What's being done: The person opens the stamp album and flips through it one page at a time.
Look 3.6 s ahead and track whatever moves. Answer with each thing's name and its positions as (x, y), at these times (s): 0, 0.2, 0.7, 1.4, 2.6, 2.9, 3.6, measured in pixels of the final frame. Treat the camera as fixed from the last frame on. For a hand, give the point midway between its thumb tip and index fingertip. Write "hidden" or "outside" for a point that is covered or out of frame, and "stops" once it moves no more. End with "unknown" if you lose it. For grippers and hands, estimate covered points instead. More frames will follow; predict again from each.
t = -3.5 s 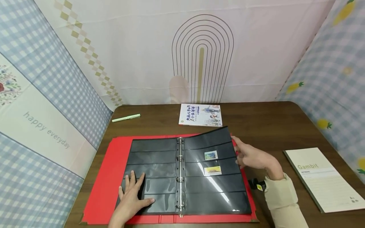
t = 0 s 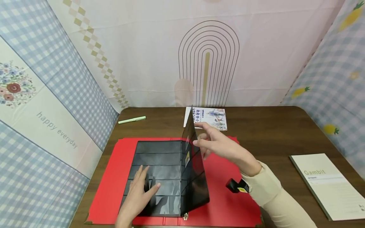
black album page with two stamps: (192, 161) (190, 162) (185, 162) (174, 162) (156, 169) (153, 173) (152, 178)
left hand: (156, 173) (159, 165) (172, 154) (172, 147) (135, 157) (129, 161) (131, 173)
right hand: (194, 133) (190, 133) (183, 133) (177, 133) (203, 149) (206, 153) (214, 159)

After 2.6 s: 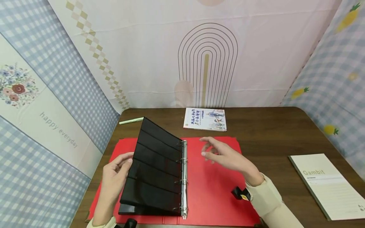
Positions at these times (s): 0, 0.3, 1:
black album page with two stamps: (155, 168) (152, 172) (152, 177)
left hand: (135, 156) (129, 161) (131, 172)
right hand: (202, 148) (205, 153) (213, 159)

